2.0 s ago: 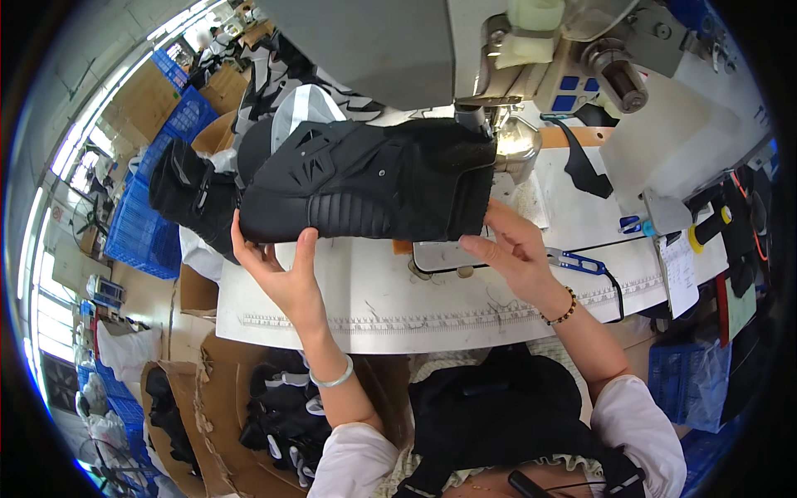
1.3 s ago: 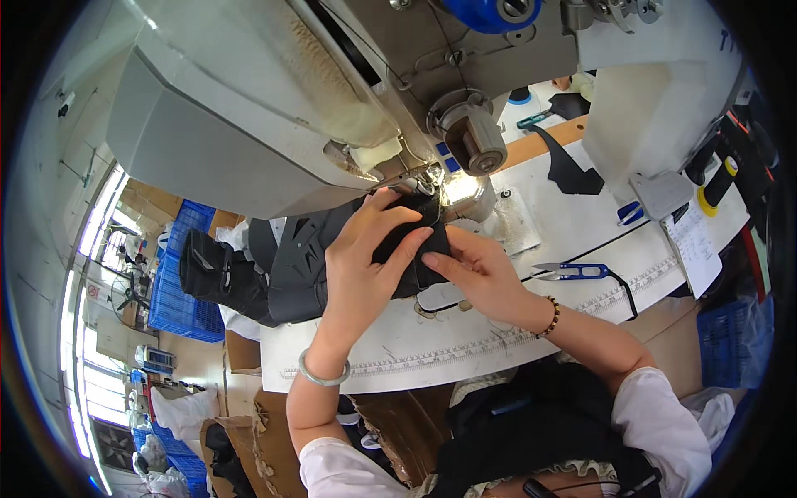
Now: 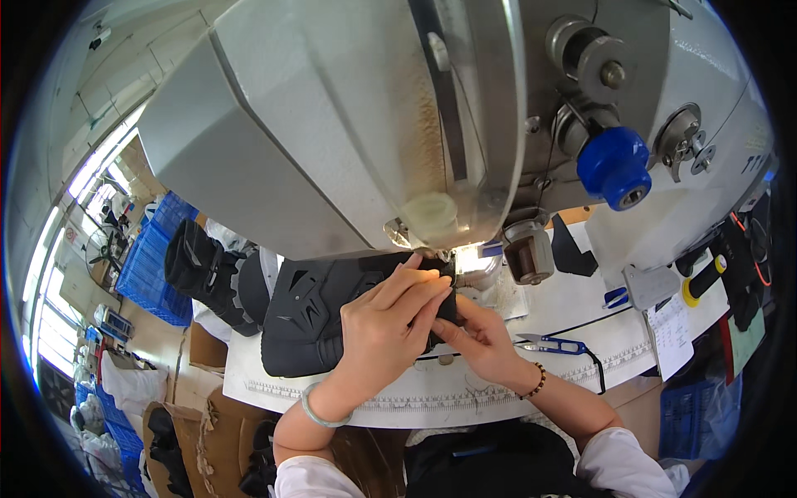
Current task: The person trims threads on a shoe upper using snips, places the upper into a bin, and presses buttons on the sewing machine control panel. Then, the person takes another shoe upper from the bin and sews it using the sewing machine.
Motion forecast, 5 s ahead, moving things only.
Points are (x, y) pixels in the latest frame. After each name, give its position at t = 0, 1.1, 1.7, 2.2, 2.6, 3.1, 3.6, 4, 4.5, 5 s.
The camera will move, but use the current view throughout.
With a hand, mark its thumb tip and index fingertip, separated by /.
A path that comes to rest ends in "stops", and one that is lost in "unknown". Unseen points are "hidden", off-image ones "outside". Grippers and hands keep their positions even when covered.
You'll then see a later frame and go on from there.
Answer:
black boot upper: (342, 311) (368, 343) (370, 347) (366, 339) (366, 339) (367, 352) (382, 355) (380, 354) (405, 375) (423, 387)
left hand: (435, 296)/(438, 287) (444, 294)/(431, 264) (450, 291)/(450, 268) (449, 279)/(434, 273) (445, 273)/(441, 270) (428, 293)/(416, 279) (423, 300)/(415, 272) (415, 295)/(406, 269) (425, 293)/(421, 292) (440, 297)/(427, 296)
right hand: (432, 326)/(428, 311) (435, 339)/(429, 333) (450, 339)/(439, 326) (443, 326)/(434, 321) (441, 317)/(443, 326) (466, 302)/(450, 295) (485, 324)/(461, 306) (476, 327)/(452, 310) (490, 316)/(472, 297) (501, 319)/(481, 295)

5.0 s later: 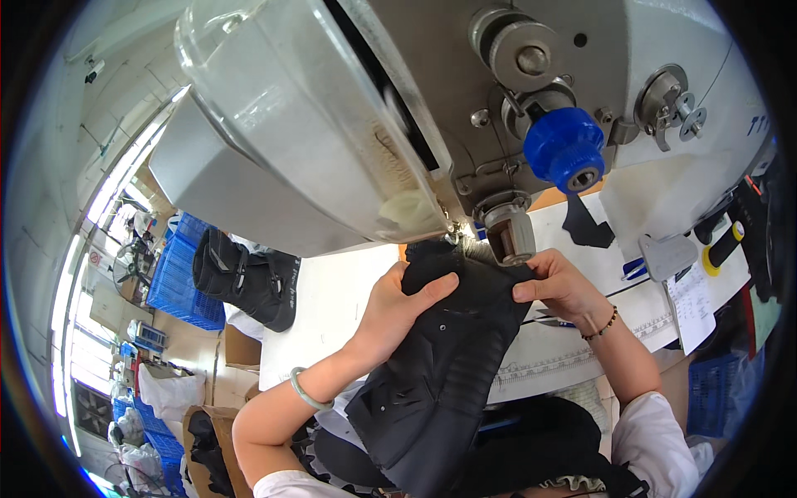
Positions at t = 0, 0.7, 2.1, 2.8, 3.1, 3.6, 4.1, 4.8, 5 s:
black boot upper: (442, 367) (469, 363) (466, 359) (443, 354) (444, 352) (438, 347) (409, 339) (387, 317) (387, 308)
left hand: (452, 279)/(442, 278) (452, 275)/(459, 261) (448, 275)/(454, 266) (442, 257)/(441, 260) (407, 277)/(396, 259) (419, 445)/(416, 429) (363, 432)/(386, 401) (317, 371)/(329, 355) (298, 358)/(307, 338)
right hand: (514, 297)/(493, 274) (527, 272)/(506, 255) (525, 274)/(502, 253) (518, 268)/(499, 250) (516, 268)/(497, 251) (511, 271)/(497, 261) (503, 282)/(501, 268) (486, 285)/(483, 274) (481, 287)/(474, 270)

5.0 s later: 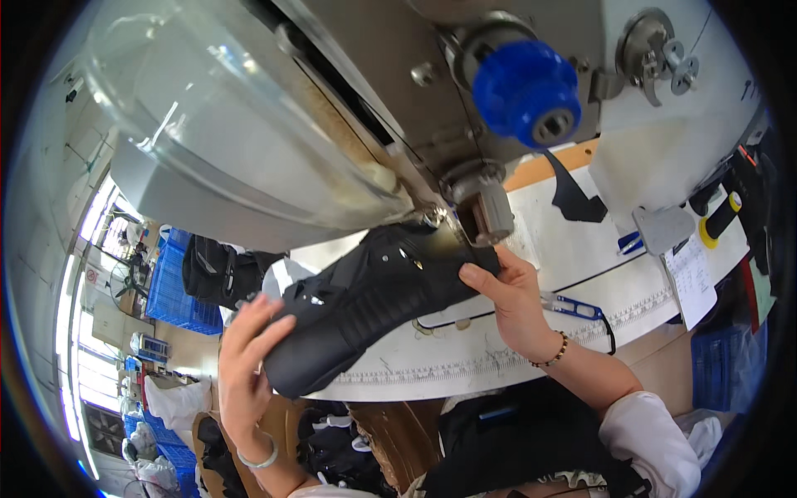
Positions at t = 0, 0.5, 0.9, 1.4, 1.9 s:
left hand: (288, 357)/(294, 335) (414, 315)/(419, 286) (427, 302)/(419, 270) (442, 297)/(428, 267) (451, 297)/(436, 269)
right hand: (468, 271)/(459, 253) (456, 278)/(450, 260) (455, 289)/(448, 267) (459, 284)/(452, 265) (470, 283)/(460, 262)

